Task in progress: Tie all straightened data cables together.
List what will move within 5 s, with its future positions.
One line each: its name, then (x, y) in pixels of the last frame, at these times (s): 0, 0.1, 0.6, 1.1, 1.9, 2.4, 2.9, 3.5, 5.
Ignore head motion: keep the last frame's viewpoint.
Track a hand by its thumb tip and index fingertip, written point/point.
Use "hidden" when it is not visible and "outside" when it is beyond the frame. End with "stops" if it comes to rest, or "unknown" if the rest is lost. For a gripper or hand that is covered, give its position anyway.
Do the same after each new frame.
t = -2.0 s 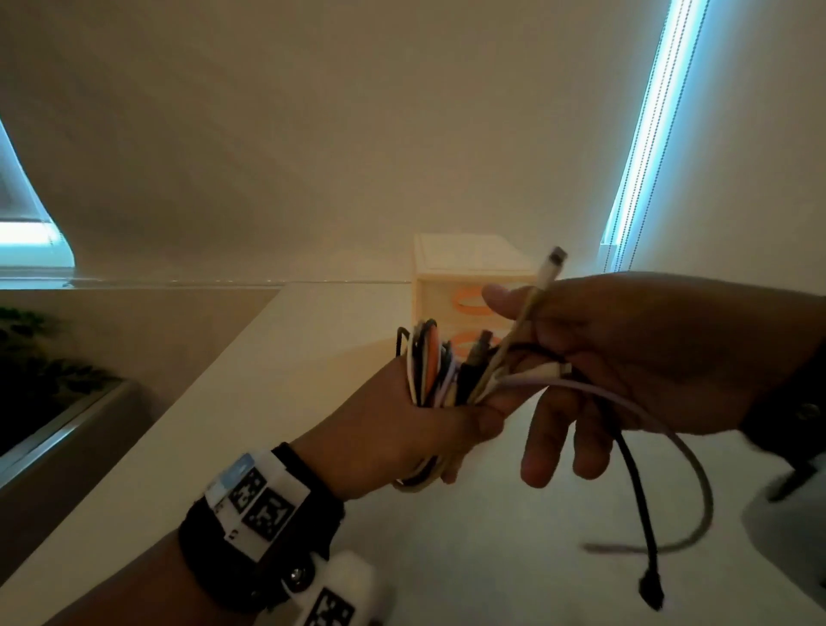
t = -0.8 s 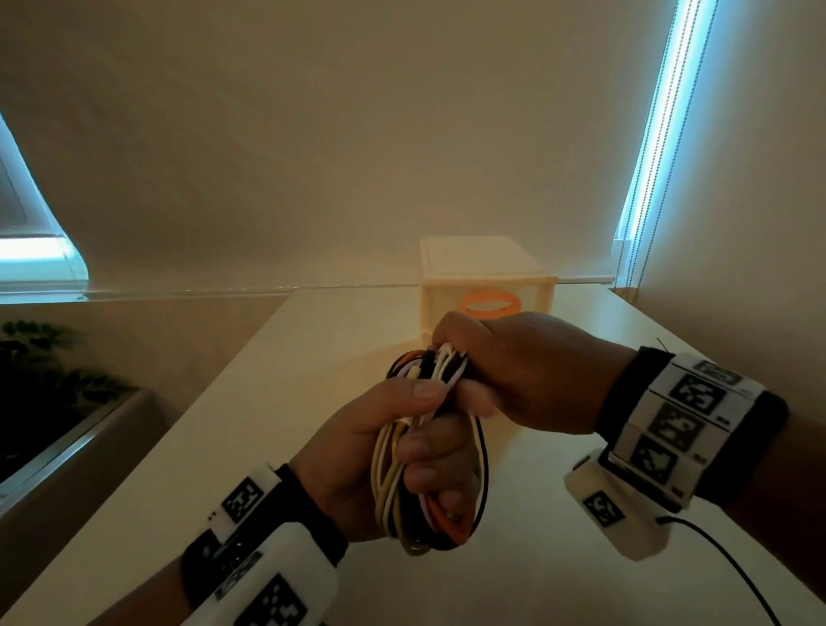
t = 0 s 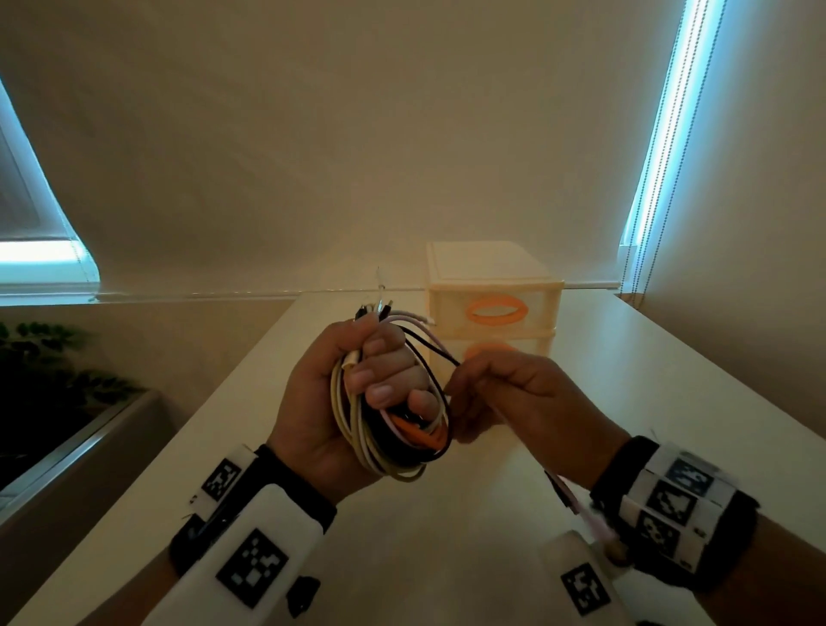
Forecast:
bundle of coiled data cables: (390, 400) (386, 399) (383, 394) (380, 389) (399, 404) (403, 404) (409, 408) (422, 417) (458, 484)
left hand: (390, 320)/(386, 348) (388, 316)/(383, 345) (387, 312)/(386, 339) (366, 313)/(363, 343) (388, 329)/(395, 353) (403, 335)/(427, 357) (439, 352)/(461, 367) (438, 363)/(456, 376) (495, 417)/(512, 434)
right hand: (480, 377)/(453, 396) (492, 388)/(449, 399) (489, 364)/(474, 366) (483, 387)/(451, 391) (464, 392)/(465, 402) (434, 404)/(464, 430) (441, 407)/(449, 427) (464, 393)/(461, 338) (481, 372)/(444, 376)

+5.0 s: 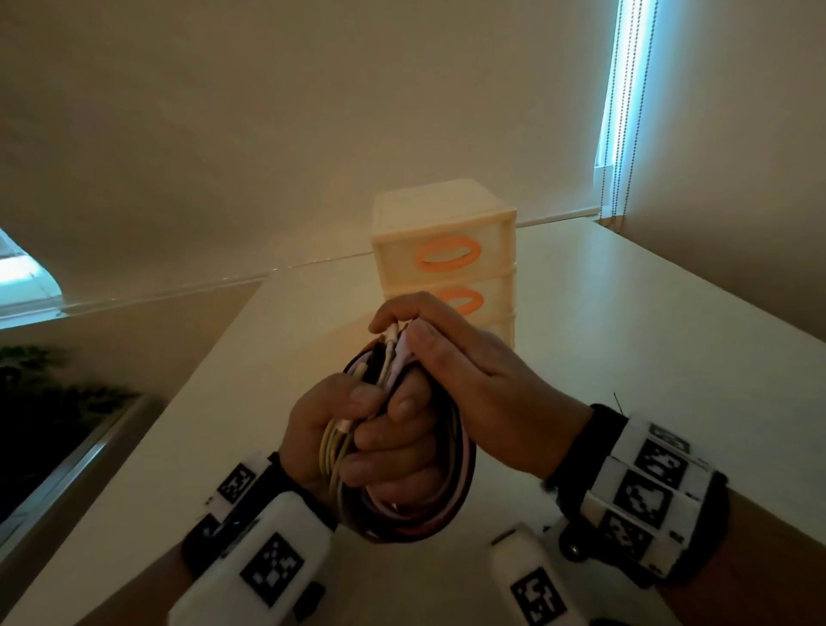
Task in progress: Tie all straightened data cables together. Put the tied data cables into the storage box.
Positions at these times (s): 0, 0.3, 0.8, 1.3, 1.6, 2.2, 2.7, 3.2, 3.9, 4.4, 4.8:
bundle of coiled data cables: (398, 445) (428, 425) (426, 418) (422, 433) (427, 420) (431, 347) (405, 338) (375, 380) (332, 386) (345, 379) (348, 381)
translucent drawer with orange handle: hidden hidden hidden (451, 334) (451, 334) (451, 334) (451, 334) (451, 334) (465, 351) (468, 387) (474, 409)
left hand: (428, 369)/(448, 384) (448, 368)/(460, 384) (446, 377)/(448, 384) (437, 382)/(450, 389) (427, 384)/(450, 351) (437, 289)/(442, 287) (408, 294)/(416, 306) (372, 336)/(386, 342) (325, 340)/(344, 347) (335, 333)/(351, 345) (338, 335)/(352, 343)
right hand: (413, 322)/(378, 334) (440, 310)/(417, 323) (442, 314)/(425, 334) (438, 329)/(422, 350) (444, 340)/(425, 352) (428, 274)/(424, 286) (414, 258)/(405, 269) (472, 356)/(454, 371) (465, 363)/(447, 375) (476, 400)/(455, 430) (490, 447)/(475, 477)

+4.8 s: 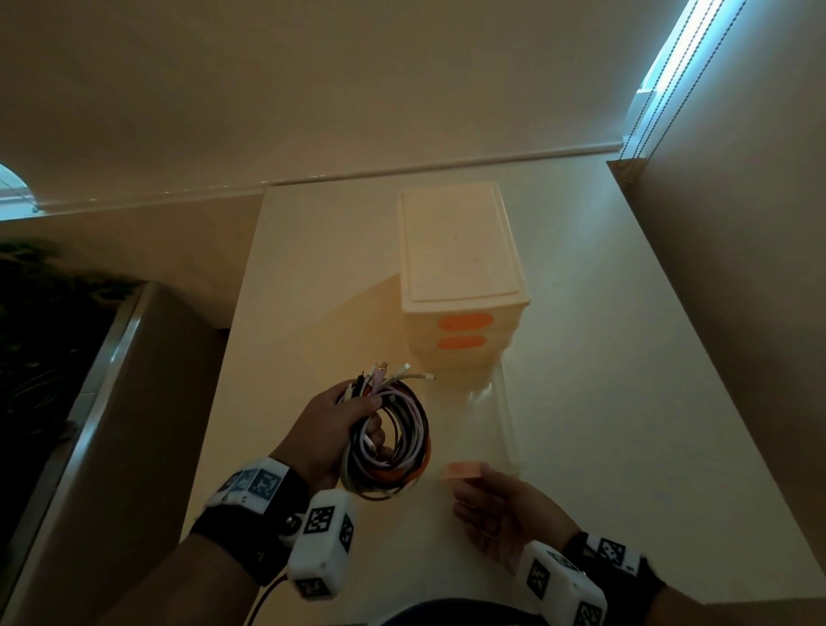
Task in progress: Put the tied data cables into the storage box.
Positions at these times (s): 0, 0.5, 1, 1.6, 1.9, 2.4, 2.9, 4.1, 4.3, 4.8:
bundle of coiled data cables: (387, 436) (465, 417) (482, 399) (467, 396) (470, 388) (468, 396) (457, 401) (456, 403) (458, 402) (455, 386)
translucent drawer with orange handle: (467, 428) (470, 427) (470, 427) (470, 427) (470, 427) (470, 427) (470, 427) (470, 427) (468, 426) (465, 406)
left hand: (377, 398)/(386, 394) (446, 382)/(454, 396) (459, 373)/(422, 359) (452, 366)/(459, 376) (464, 357)/(470, 384) (431, 404)/(425, 416) (434, 400)/(429, 389) (463, 459)/(434, 402) (447, 497)/(436, 392) (440, 434)/(431, 365)
right hand: (475, 468)/(463, 485) (552, 467)/(564, 476) (496, 403)/(492, 375) (484, 394)/(466, 363) (472, 449)/(471, 382) (463, 442)/(459, 389) (463, 438)/(444, 391) (448, 483)/(455, 393) (463, 485)/(457, 394) (466, 439)/(460, 378)

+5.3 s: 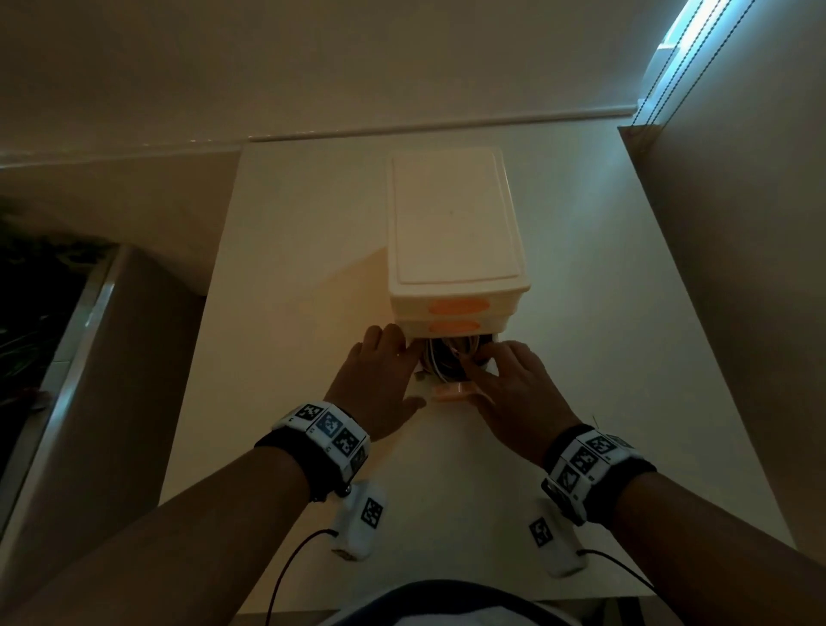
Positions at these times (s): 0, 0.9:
translucent drawer with orange handle: (454, 374) (449, 340)
left hand: (425, 405)/(415, 345) (422, 343)/(353, 274)
right hand: (475, 394)/(465, 355) (471, 338)/(531, 281)

